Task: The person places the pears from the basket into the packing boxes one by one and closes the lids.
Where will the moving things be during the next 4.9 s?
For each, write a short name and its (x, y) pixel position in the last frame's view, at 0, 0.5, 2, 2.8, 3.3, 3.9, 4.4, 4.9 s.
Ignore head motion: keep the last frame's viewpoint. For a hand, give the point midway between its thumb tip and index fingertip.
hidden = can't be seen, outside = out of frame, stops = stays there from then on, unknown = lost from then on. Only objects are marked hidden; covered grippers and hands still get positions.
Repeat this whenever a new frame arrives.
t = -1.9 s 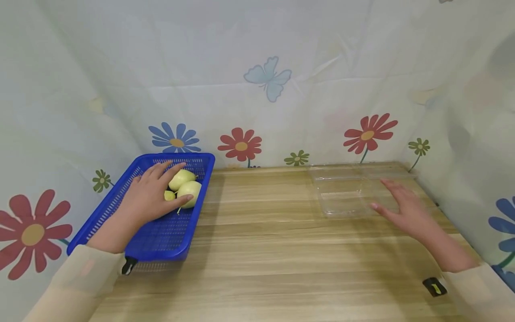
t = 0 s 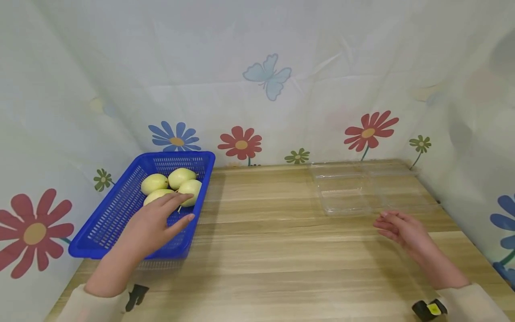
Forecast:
clear plastic clamshell box: (342, 189) (342, 189) (342, 189) (339, 189) (334, 190) (327, 191) (324, 191) (316, 194)
left hand: (189, 206) (193, 211) (198, 216) (201, 218) (202, 218) (203, 219) (205, 219) (207, 219)
right hand: (372, 214) (370, 212) (368, 204) (365, 205) (359, 206) (351, 209) (347, 209) (339, 212)

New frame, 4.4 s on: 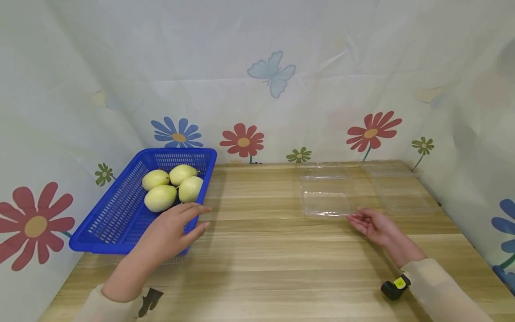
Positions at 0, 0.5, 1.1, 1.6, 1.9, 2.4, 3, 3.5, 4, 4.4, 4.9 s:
clear plastic clamshell box: (326, 191) (318, 193) (309, 196) (302, 197) (300, 196) (292, 199) (284, 200) (279, 201) stops
right hand: (349, 209) (341, 212) (330, 214) (324, 215) (322, 216) (315, 218) (305, 219) (298, 220) stops

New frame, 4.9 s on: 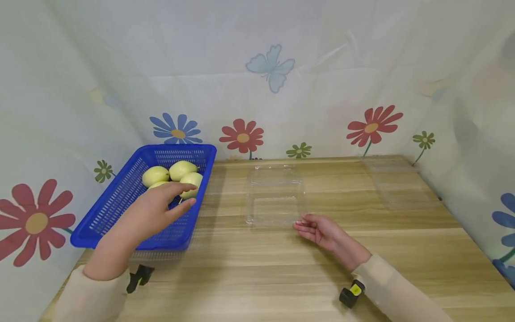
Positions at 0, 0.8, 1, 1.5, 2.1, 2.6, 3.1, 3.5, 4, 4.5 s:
left hand: (194, 195) (178, 174) (175, 170) (171, 168) (166, 168) (163, 172) (161, 176) (160, 181) (161, 185) (162, 188)

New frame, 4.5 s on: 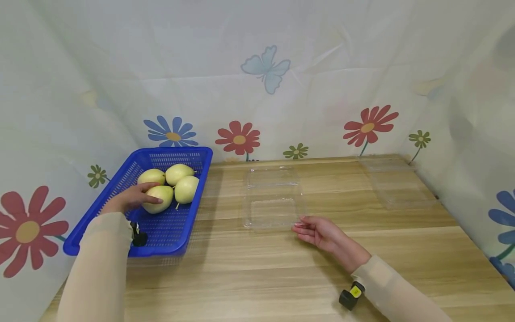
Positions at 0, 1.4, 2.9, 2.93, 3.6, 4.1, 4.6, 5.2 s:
pale yellow pear: (158, 199) (155, 206) (153, 184) (153, 183) (149, 173) (151, 166) (160, 157) (169, 147)
left hand: (158, 191) (154, 196) (151, 176) (151, 175) (149, 165) (149, 158) (158, 149) (166, 138)

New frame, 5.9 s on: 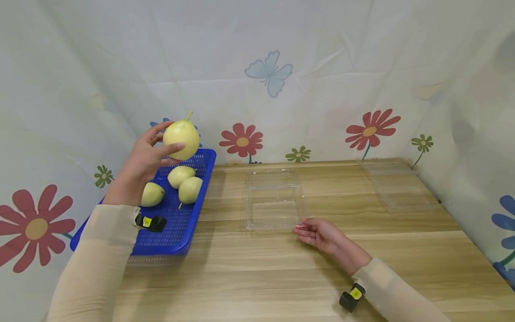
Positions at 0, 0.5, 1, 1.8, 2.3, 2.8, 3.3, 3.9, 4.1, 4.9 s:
pale yellow pear: (181, 140) (192, 136) (203, 138) (227, 154) (235, 162) (246, 170) (255, 176) (266, 187) (268, 188) (279, 194)
left hand: (176, 134) (186, 130) (197, 131) (219, 148) (227, 155) (237, 164) (247, 170) (258, 180) (261, 181) (272, 186)

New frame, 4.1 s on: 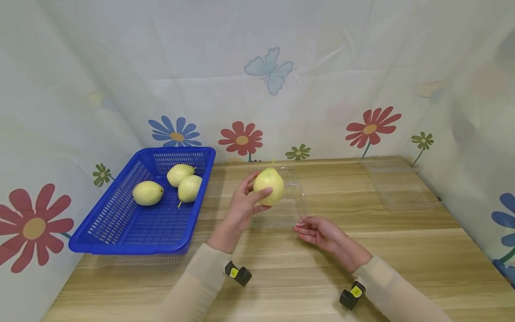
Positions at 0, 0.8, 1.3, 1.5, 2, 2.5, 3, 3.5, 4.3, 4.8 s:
pale yellow pear: (269, 187) (279, 192) (283, 196) (283, 198) (285, 204) (286, 206) (288, 208) stops
left hand: (261, 180) (272, 185) (276, 189) (278, 191) (281, 194) stops

